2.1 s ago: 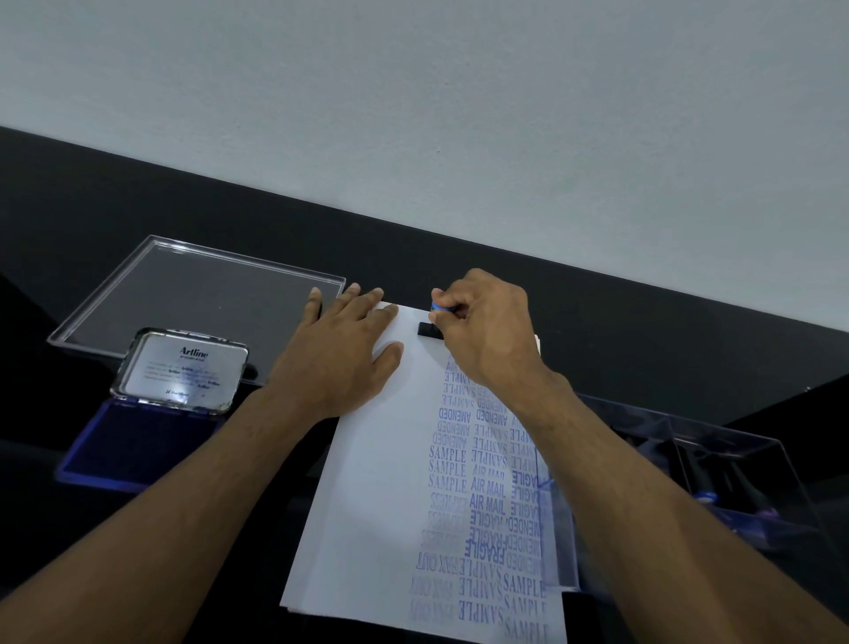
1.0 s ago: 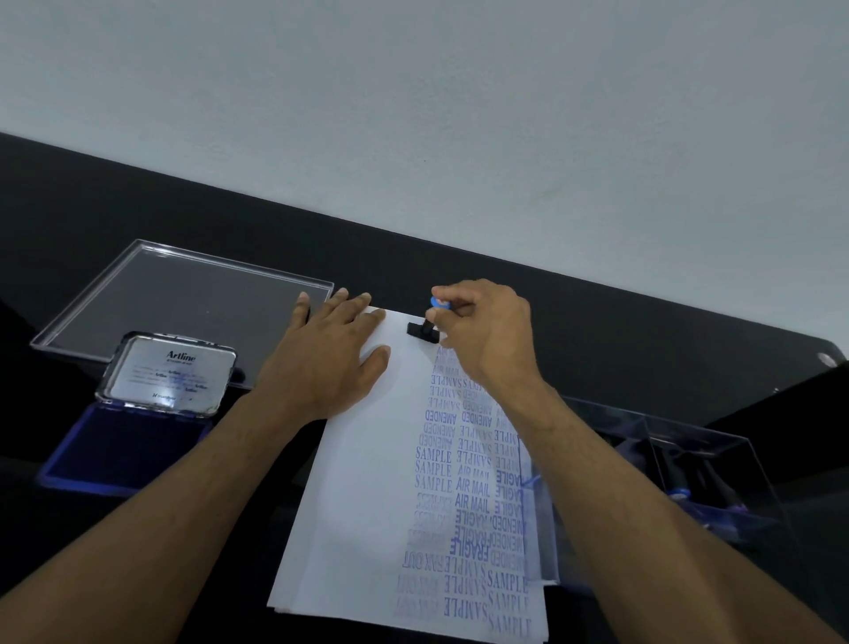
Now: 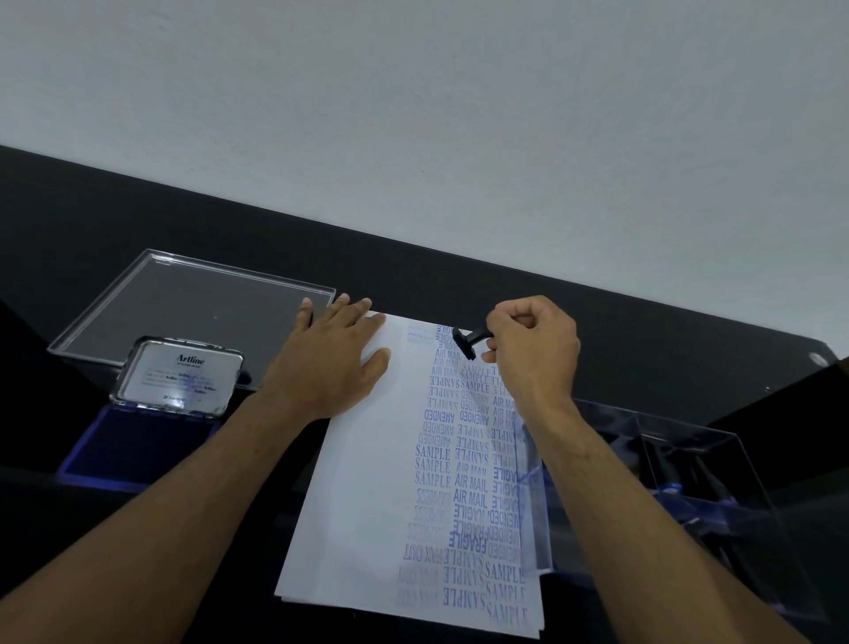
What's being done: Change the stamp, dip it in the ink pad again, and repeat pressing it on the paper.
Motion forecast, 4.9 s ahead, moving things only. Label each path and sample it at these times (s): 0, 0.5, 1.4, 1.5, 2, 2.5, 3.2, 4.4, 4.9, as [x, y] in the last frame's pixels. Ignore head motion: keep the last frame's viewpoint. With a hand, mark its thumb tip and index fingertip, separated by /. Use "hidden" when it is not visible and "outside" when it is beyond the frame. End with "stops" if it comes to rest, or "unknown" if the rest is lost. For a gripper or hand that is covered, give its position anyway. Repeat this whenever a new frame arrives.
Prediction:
black rubber stamp with blue cap: [478, 337] [497, 347] [640, 511] [634, 519] [620, 544] stops
black rubber stamp with blue cap: hidden hidden hidden hidden hidden [745, 603] [725, 589] [761, 578] [630, 509]
left hand: [384, 344]/[379, 308] [406, 351]/[399, 306] [615, 537]/[597, 474] [610, 536]/[593, 474] [614, 538]/[594, 472] [613, 539]/[600, 480] [648, 544]/[619, 486] [645, 542]/[618, 480] [535, 520]/[515, 437]
right hand: [498, 313]/[497, 311] [527, 331]/[526, 322] [669, 536]/[661, 511] [657, 548]/[647, 521] [629, 554]/[636, 556] [727, 559]/[739, 544] [729, 567]/[712, 564] [740, 546]/[744, 549] [609, 490]/[615, 487]

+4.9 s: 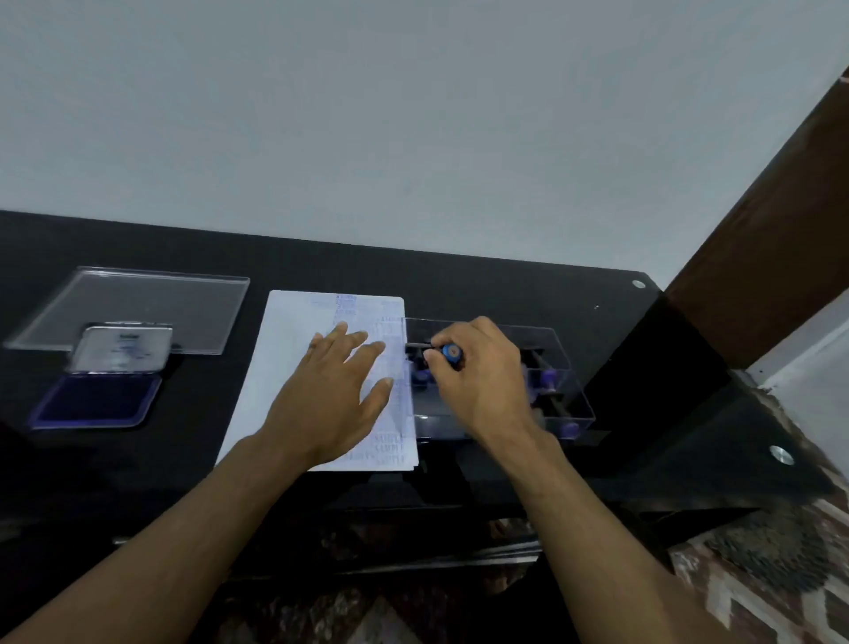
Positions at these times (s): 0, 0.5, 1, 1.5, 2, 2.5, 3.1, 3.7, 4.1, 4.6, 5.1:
black rubber stamp with blue cap: [440, 355] [226, 361] [97, 375] [67, 373] [61, 382] [64, 383] [58, 386] [61, 383] [62, 385] [65, 379] [237, 321]
left hand: [389, 379]/[382, 341] [177, 404]/[170, 365] [40, 430]/[32, 391] [43, 426]/[26, 394] [33, 427]/[32, 398] [35, 427]/[31, 396] [33, 428]/[30, 396] [31, 426]/[30, 395] [34, 427]/[32, 394] [39, 423]/[25, 388] [178, 360]/[166, 325]
right hand: [432, 350]/[437, 349] [216, 358]/[220, 353] [103, 369]/[83, 346] [69, 363]/[69, 354] [64, 368]/[65, 364] [65, 374]/[60, 363] [64, 376]/[60, 367] [67, 374]/[62, 360] [67, 376]/[64, 358] [70, 371]/[66, 352] [237, 317]/[234, 298]

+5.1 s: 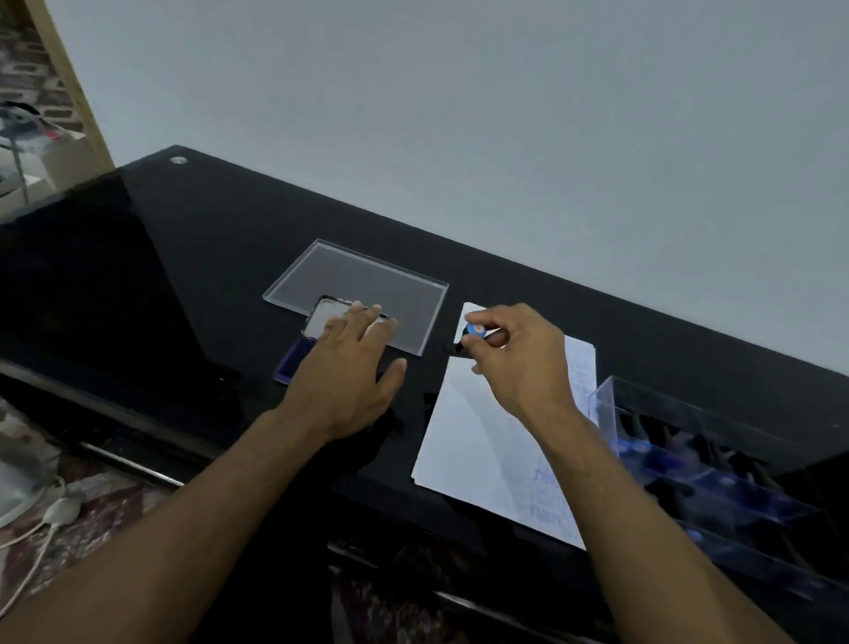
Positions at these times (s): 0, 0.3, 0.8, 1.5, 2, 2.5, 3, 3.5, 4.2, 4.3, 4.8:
black rubber stamp with blue cap: [468, 340] [522, 339] [540, 324] [520, 322] [518, 323] [518, 322] [519, 322] [517, 323] [541, 312] [558, 315] [565, 323]
left hand: [400, 358]/[393, 319] [461, 352]/[455, 314] [491, 334]/[485, 304] stops
right hand: [465, 334]/[466, 315] [525, 334]/[529, 308] [543, 316]/[547, 299] [522, 312]/[526, 297] [520, 312]/[524, 300] [522, 305]/[521, 303] [521, 307]/[523, 300] [520, 310]/[521, 302] [556, 299]/[551, 293] [579, 304]/[578, 297] [592, 310]/[585, 302]

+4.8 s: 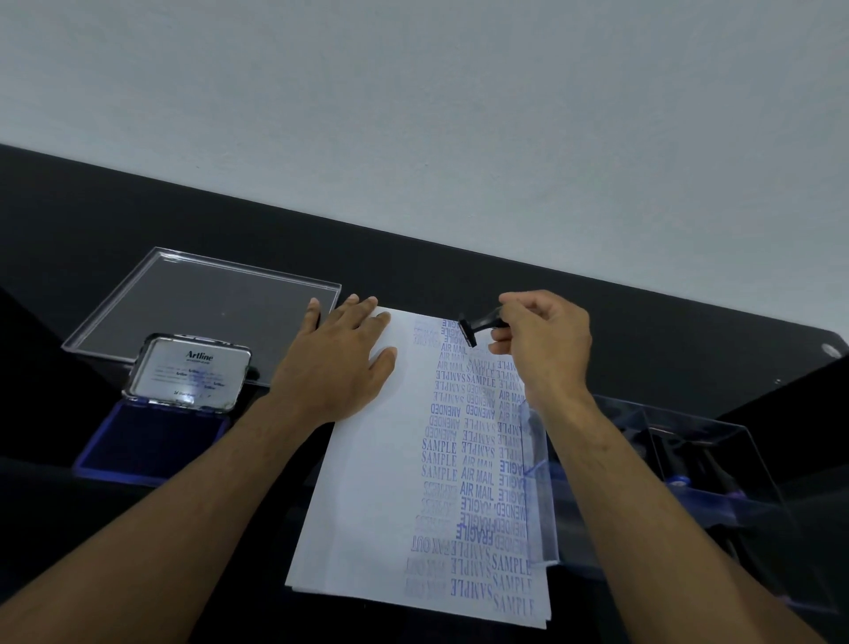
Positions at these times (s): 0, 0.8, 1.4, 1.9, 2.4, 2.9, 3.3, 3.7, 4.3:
black rubber stamp with blue cap: [482, 325] [481, 327] [429, 334] [247, 392] [121, 429] [111, 432] [117, 434] [122, 431] [118, 437]
left hand: [390, 347]/[383, 309] [389, 348]/[382, 310] [356, 354]/[351, 308] [154, 444]/[151, 377] [64, 488]/[62, 420] [73, 482]/[74, 427] stops
right hand: [512, 304]/[502, 297] [507, 307]/[497, 302] [456, 314]/[447, 304] [271, 376]/[259, 356] [120, 413]/[120, 386] [98, 422]/[100, 390] [111, 423]/[104, 395] [115, 419]/[110, 394] [109, 426]/[103, 404]

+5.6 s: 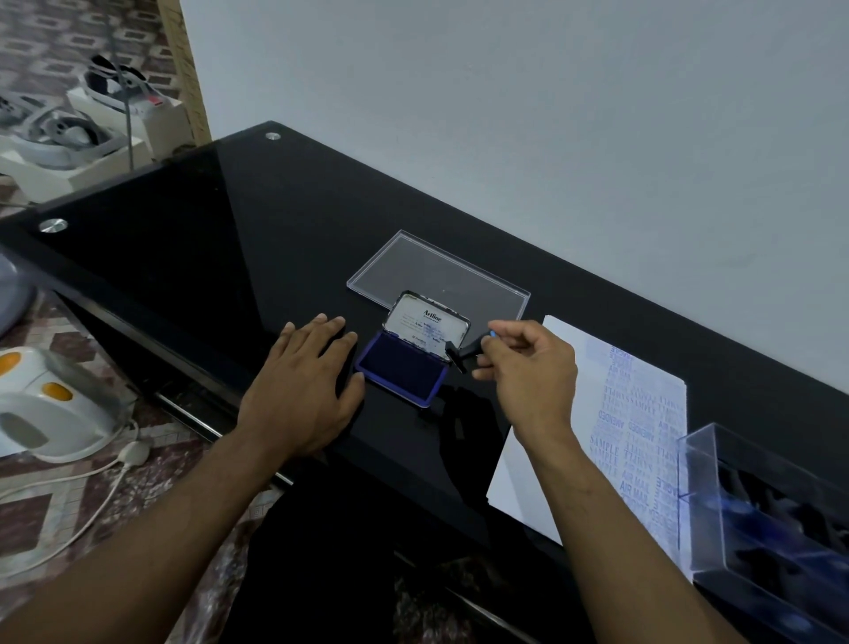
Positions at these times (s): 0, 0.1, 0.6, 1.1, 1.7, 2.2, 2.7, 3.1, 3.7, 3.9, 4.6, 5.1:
black rubber stamp with blue cap: [471, 349] [471, 349] [528, 360] [641, 379] [632, 354] [615, 351] [608, 353] stops
left hand: [361, 373]/[349, 337] [361, 373]/[349, 337] [438, 366]/[429, 323] [562, 374]/[554, 323] [571, 350]/[565, 314] [568, 354]/[560, 323] stops
right hand: [493, 339]/[492, 326] [494, 338]/[493, 325] [552, 348]/[551, 334] [669, 373]/[668, 356] [639, 342]/[644, 328] [626, 339]/[626, 325] [617, 338]/[618, 326] stops

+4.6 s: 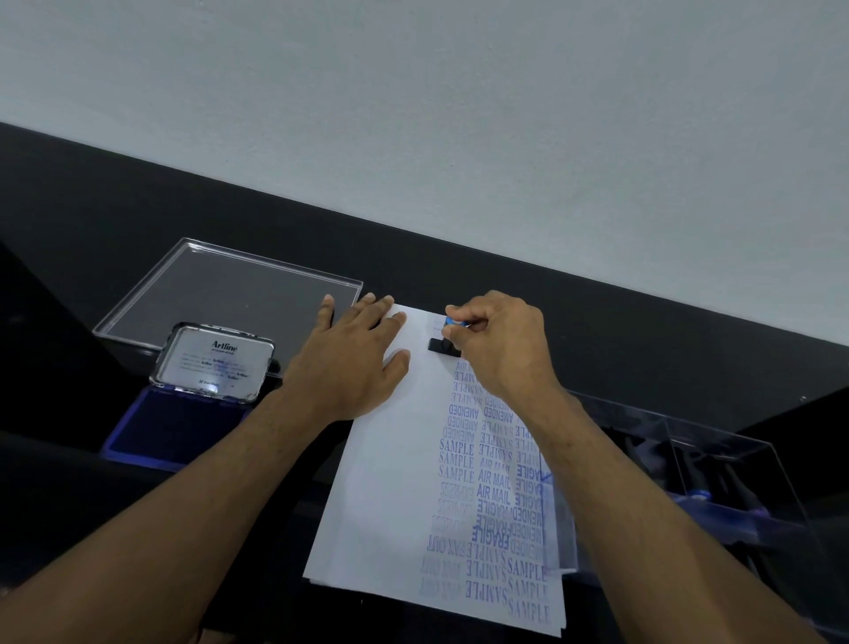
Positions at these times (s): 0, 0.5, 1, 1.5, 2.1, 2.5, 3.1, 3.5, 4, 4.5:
black rubber stamp with blue cap: [446, 339] [447, 338] [491, 324] [497, 332] [497, 333] [494, 331] [322, 381] [184, 408] [112, 424] [138, 422]
left hand: [405, 349]/[400, 309] [404, 348]/[400, 308] [404, 348]/[400, 308] [403, 350]/[399, 309] [404, 349]/[399, 309] [406, 344]/[401, 302] [212, 414]/[210, 357] [96, 475]/[95, 397] [89, 474]/[85, 407] [94, 469]/[90, 406]
right hand: [448, 323]/[452, 308] [448, 321]/[451, 305] [512, 309]/[516, 298] [521, 320]/[522, 309] [522, 319]/[522, 308] [518, 316]/[518, 305] [351, 354]/[337, 339] [185, 396]/[180, 365] [120, 410]/[113, 385] [136, 411]/[131, 387]

